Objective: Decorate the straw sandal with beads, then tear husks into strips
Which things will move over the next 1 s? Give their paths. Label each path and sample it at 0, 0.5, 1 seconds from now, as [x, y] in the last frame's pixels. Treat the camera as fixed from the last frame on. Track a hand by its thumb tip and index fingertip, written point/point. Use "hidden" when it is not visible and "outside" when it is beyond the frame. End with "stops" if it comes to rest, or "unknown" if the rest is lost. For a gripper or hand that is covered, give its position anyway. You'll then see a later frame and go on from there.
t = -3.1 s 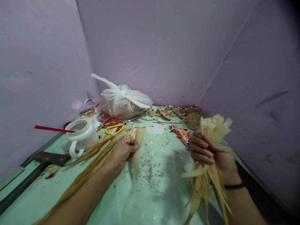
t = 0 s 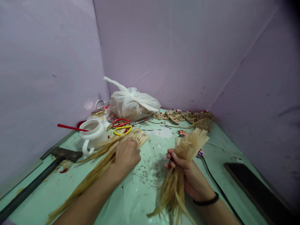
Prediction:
long dried corn husk: [130, 148] [134, 140] [133, 141]
left hand: [138, 149]/[137, 151] [136, 136]/[133, 139] [137, 140]/[133, 141]
right hand: [171, 152]/[170, 152] [166, 156]/[168, 157] [167, 156]/[169, 157]

